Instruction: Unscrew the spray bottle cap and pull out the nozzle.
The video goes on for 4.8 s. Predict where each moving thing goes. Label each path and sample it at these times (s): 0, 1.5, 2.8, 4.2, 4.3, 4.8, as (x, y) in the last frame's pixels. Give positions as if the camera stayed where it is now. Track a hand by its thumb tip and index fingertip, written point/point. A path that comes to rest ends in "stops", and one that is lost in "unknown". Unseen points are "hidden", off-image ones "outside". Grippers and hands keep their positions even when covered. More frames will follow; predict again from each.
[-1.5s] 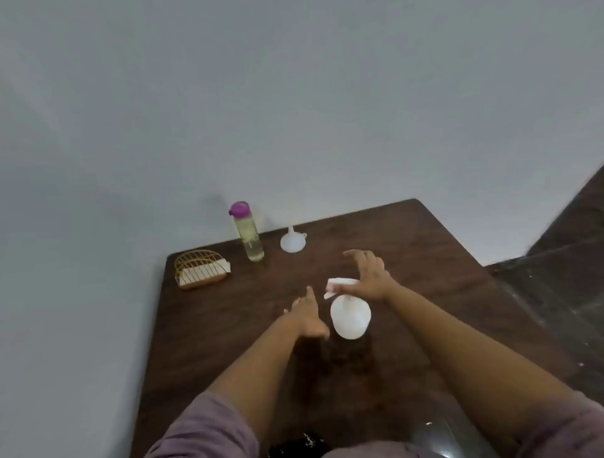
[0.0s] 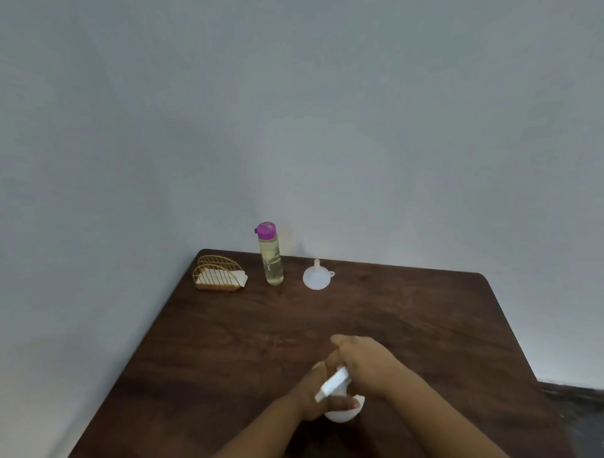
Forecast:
white spray nozzle with tube: (335, 382) (331, 372) (333, 374) (337, 365) (339, 361) (344, 319)
left hand: (368, 401)/(367, 371) (351, 401)/(347, 372) (358, 405)/(346, 368) (364, 399)/(349, 365) (365, 400)/(348, 360) (353, 400)/(345, 360)
right hand: (341, 373)/(333, 374) (322, 383)/(331, 345) (330, 382)/(339, 357) (344, 374)/(335, 360) (343, 373)/(338, 359) (344, 340)/(347, 308)

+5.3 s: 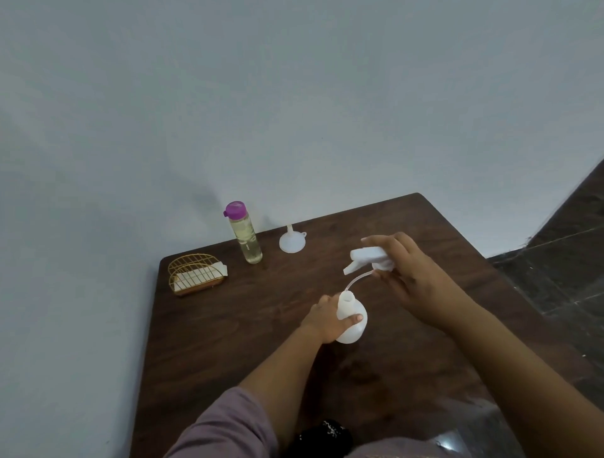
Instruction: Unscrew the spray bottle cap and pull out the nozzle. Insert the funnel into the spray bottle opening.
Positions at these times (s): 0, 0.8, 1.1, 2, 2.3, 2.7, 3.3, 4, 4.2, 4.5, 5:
white spray nozzle with tube: (370, 257) (406, 261) (421, 264) (466, 254) (487, 269) (458, 301) (446, 305) (427, 319) (429, 318) (418, 316) (431, 322)
left hand: (361, 315)/(340, 294) (361, 315)/(340, 295) (362, 318)/(342, 292) (356, 315)/(338, 293) (357, 318)/(337, 293) (359, 318)/(341, 293) (353, 317)/(338, 301) (352, 318)/(335, 299) (354, 318)/(337, 296) (355, 318)/(338, 291) (321, 306)/(307, 280)
right hand: (377, 270)/(364, 242) (406, 275)/(405, 243) (417, 278)/(421, 245) (448, 263)/(472, 244) (464, 265)/(488, 263) (456, 288)/(449, 285) (452, 318)/(451, 309) (433, 346)/(427, 322) (432, 335)/(425, 310) (420, 319)/(415, 294) (380, 295)/(366, 268)

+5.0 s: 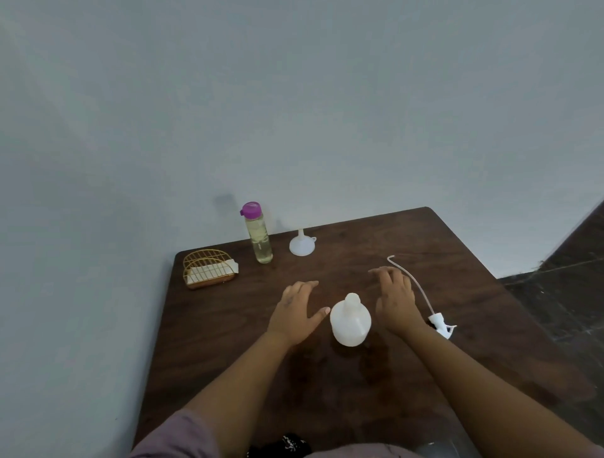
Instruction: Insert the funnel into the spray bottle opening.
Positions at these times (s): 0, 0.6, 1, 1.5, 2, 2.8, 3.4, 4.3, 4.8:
white plastic funnel: (302, 245) (302, 245) (302, 245) (309, 244) (318, 237) (361, 254) (367, 279) (355, 280) (355, 288)
left hand: (327, 305)/(316, 279) (306, 254)/(289, 236) (291, 255)/(281, 246) (298, 249)/(294, 244) (305, 235)/(305, 236) (337, 256)/(342, 244) (346, 274)/(350, 267) (336, 275)/(337, 268) (337, 289)/(331, 276)
right hand: (385, 298)/(372, 272) (342, 233)/(337, 230) (323, 239)/(322, 235) (315, 232)/(317, 237) (327, 229)/(326, 237) (376, 241)/(376, 237) (380, 259)/(370, 261) (359, 259)/(352, 264) (358, 265)/(356, 272)

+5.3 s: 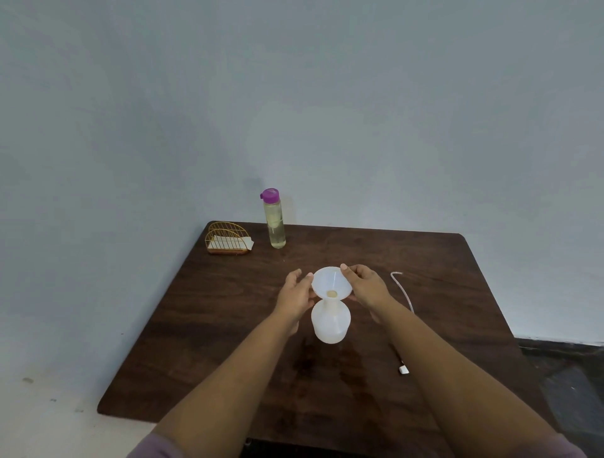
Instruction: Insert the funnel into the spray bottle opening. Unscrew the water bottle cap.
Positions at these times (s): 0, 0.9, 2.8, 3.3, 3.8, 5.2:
clear water bottle: (275, 225) (275, 225) (264, 322) (269, 331) (266, 326) (266, 331)
purple bottle cap: (270, 195) (270, 195) (240, 283) (239, 285) (237, 288) (232, 290)
left hand: (311, 274)/(300, 269) (245, 208)/(240, 205) (270, 312)/(268, 291) (266, 318)/(267, 297) (267, 318)/(270, 298) (266, 309)/(270, 298)
right hand: (342, 263)/(343, 273) (267, 206)/(276, 185) (220, 274)/(249, 271) (236, 285)/(249, 287) (225, 290)/(239, 266) (218, 306)/(231, 275)

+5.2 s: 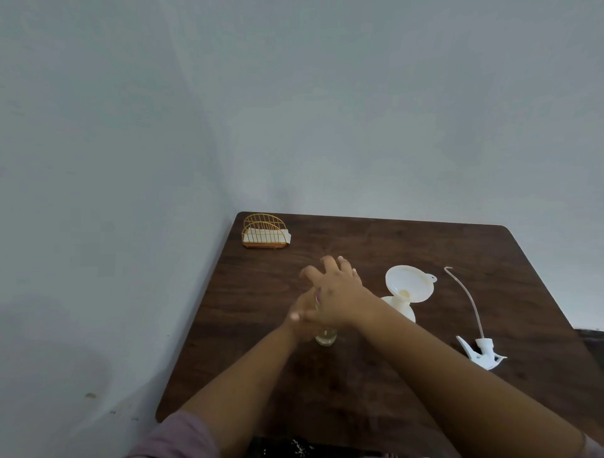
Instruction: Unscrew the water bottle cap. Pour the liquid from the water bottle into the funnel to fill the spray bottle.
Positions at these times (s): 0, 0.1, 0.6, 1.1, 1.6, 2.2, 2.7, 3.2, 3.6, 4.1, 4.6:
clear water bottle: (326, 331) (325, 329) (325, 331) (325, 323) (327, 316) (328, 316) (328, 314) (331, 319) (379, 352) (438, 357) (473, 294)
purple bottle cap: (319, 296) (319, 291) (320, 294) (322, 296) (346, 286) (371, 327) (457, 376) (450, 380) stops
left hand: (339, 311)/(333, 297) (339, 317)/(332, 294) (339, 310)/(330, 294) (341, 320)/(338, 303) (342, 322)/(337, 291) (349, 333)/(329, 298) (344, 328)/(330, 299) (347, 326)/(336, 302) (398, 369)/(395, 336) (458, 364)/(440, 328) (424, 309)/(388, 262)
right hand: (298, 311)/(304, 276) (305, 292)/(321, 276) (321, 302)/(321, 280) (326, 306)/(313, 283) (332, 305)/(332, 274) (355, 334)/(375, 311) (438, 379)/(465, 371) (431, 376)/(467, 365) (372, 372)/(393, 328) (419, 353)/(435, 326) (458, 309)/(467, 278)

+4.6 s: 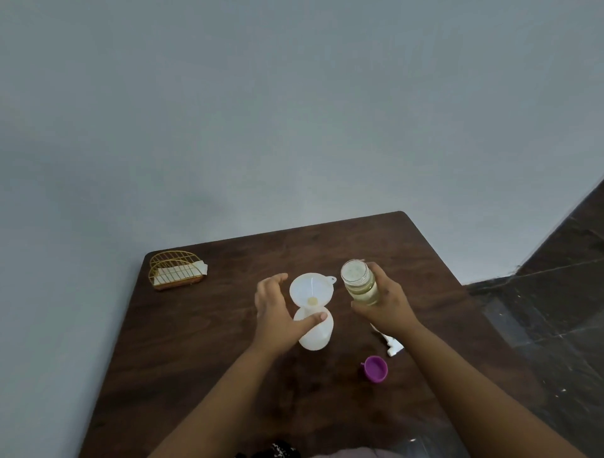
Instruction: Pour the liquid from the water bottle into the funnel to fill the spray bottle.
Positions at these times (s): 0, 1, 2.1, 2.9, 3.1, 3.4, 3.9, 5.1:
clear water bottle: (362, 287) (340, 260) (344, 265) stops
left hand: (325, 314)/(287, 275) (327, 307)/(300, 278) stops
right hand: (354, 304)/(354, 274) (326, 280)/(320, 251) (325, 286)/(320, 260) stops

